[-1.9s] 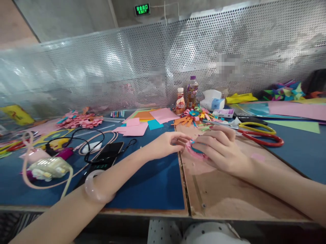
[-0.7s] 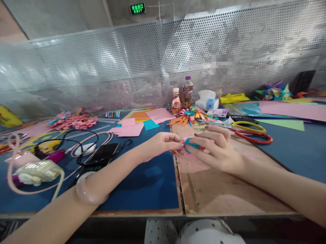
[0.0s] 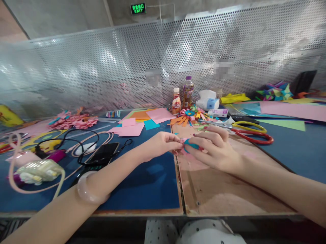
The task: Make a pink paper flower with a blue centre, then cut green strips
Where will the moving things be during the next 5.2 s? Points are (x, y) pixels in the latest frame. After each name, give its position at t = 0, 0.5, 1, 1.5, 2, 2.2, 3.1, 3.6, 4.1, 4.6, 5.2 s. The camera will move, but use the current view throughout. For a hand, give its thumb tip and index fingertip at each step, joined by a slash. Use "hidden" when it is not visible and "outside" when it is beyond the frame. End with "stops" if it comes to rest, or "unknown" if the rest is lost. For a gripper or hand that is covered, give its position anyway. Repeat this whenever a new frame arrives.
pink paper flower with blue centre: (191, 146) (191, 145) (190, 144) (185, 133) (187, 131) stops
left hand: (185, 146)/(184, 148) (189, 146)/(185, 148) (186, 143)/(185, 147) (180, 133)/(180, 137) (185, 136)/(184, 138) (186, 137)/(184, 139) stops
right hand: (191, 149)/(188, 150) (192, 149)/(189, 150) (192, 148)/(188, 148) (195, 147)/(185, 136) (190, 140)/(189, 140) (189, 140)/(189, 140) (191, 138)/(191, 141) stops

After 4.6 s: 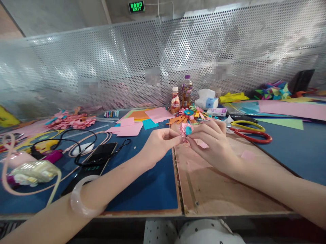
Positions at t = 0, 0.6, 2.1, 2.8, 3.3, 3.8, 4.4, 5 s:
pink paper flower with blue centre: (186, 131) (187, 131) (188, 131) (188, 131) (188, 131) (183, 130) (185, 140) (184, 140)
left hand: (185, 137)/(184, 140) (185, 137)/(184, 140) (186, 137)/(184, 141) (185, 136)/(183, 140) (184, 136)/(182, 140) (176, 132)/(175, 133) (177, 140)/(179, 139) (184, 138)/(182, 136)
right hand: (190, 139)/(190, 141) (191, 140)/(190, 140) (195, 140)/(193, 143) (193, 139)/(192, 141) (193, 138)/(192, 140) (196, 133)/(197, 135) (187, 138)/(184, 139) (187, 137)/(183, 138)

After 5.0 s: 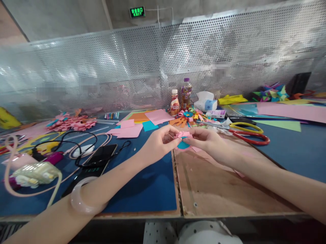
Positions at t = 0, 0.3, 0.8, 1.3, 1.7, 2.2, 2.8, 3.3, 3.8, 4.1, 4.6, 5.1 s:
pink paper flower with blue centre: (183, 142) (184, 143) (182, 143) (180, 142) (179, 143) (179, 141) (180, 143) (181, 146) (181, 141) (181, 140) (184, 135) (182, 134)
left hand: (182, 140)/(181, 137) (182, 142)/(180, 140) (181, 139)/(179, 139) (183, 139)/(177, 138) (182, 139)/(180, 138) (180, 137)/(179, 135) (182, 138)/(181, 136) (183, 141)/(182, 139) (181, 133)/(183, 133) (170, 125)/(174, 136) (172, 127)/(174, 132) (176, 131)/(173, 125)
right hand: (186, 139)/(182, 139) (185, 141)/(184, 143) (185, 138)/(182, 141) (185, 140)/(186, 146) (185, 141)/(186, 147) (185, 138)/(180, 137) (185, 139)/(183, 143) (186, 141)/(186, 146) (185, 138)/(186, 142) (186, 136)/(185, 140) (188, 131)/(190, 135) (188, 131)/(189, 134)

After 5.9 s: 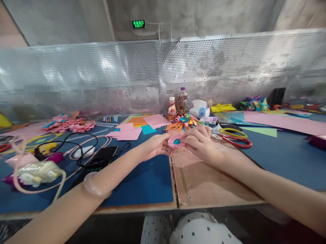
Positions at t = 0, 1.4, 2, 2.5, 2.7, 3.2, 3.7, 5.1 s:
pink paper flower with blue centre: (176, 141) (178, 147) (177, 144) (178, 147) (181, 148) (179, 147) (177, 145) (182, 135)
left hand: (173, 133)/(176, 142) (177, 145)/(175, 144) (175, 142)/(174, 141) (176, 145)/(175, 145) (179, 147)/(177, 148) (176, 144)/(175, 146) (174, 140)/(173, 144) (179, 128)/(181, 138)
right hand: (185, 142)/(182, 142) (176, 140)/(181, 145) (177, 138)/(179, 143) (176, 138)/(181, 146) (178, 142)/(185, 149) (179, 143)/(178, 149) (179, 145)/(181, 153) (187, 132)/(189, 141)

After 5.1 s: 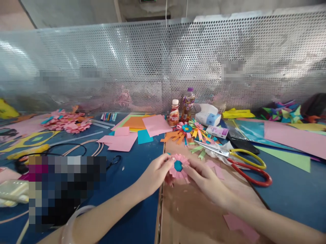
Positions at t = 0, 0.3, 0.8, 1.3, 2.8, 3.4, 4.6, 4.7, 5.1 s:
pink paper flower with blue centre: (178, 166) (190, 166) (188, 165) (189, 167) (184, 171) (184, 170) (171, 155) (165, 150) (162, 149)
left hand: (175, 157)/(177, 168) (174, 154)/(177, 167) (181, 155)/(181, 168) (185, 163)/(183, 173) (180, 163)/(176, 172) (180, 163)/(177, 171) (168, 149)/(164, 159) (162, 146)/(159, 153) (160, 147)/(156, 152)
right hand: (185, 164)/(186, 174) (195, 167)/(201, 178) (191, 165)/(192, 174) (191, 161)/(193, 170) (188, 163)/(191, 174) (187, 165)/(191, 172) (195, 155)/(196, 168) (196, 158)/(190, 161) (190, 163)/(183, 165)

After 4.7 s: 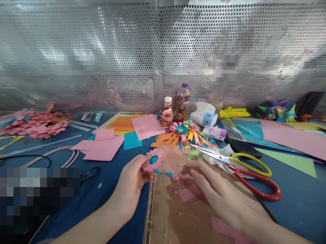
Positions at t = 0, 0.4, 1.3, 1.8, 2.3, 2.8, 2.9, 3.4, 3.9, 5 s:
pink paper flower with blue centre: (154, 161) (151, 159) (148, 159) (151, 159) (162, 168) (175, 185) (176, 184) (178, 188) (179, 187) (180, 181)
blue and pink paper scraps: (173, 176) (173, 178) (196, 191) (193, 180) (189, 171) stops
left hand: (150, 156)/(146, 166) (147, 156)/(142, 165) (146, 157)/(141, 166) (149, 158)/(144, 166) (157, 161)/(157, 170) (171, 175)/(171, 183) (171, 176)/(172, 180) (174, 180)/(173, 188) (174, 178)/(173, 184) (178, 183)/(173, 189)
right hand: (193, 172)/(186, 176) (186, 178)/(177, 179) outside/(203, 213) (177, 190)/(168, 168) (180, 202)/(179, 207) (175, 186)/(180, 196) (175, 187)/(180, 198) (179, 194)/(190, 207) (179, 188)/(190, 208) (181, 180)/(193, 192)

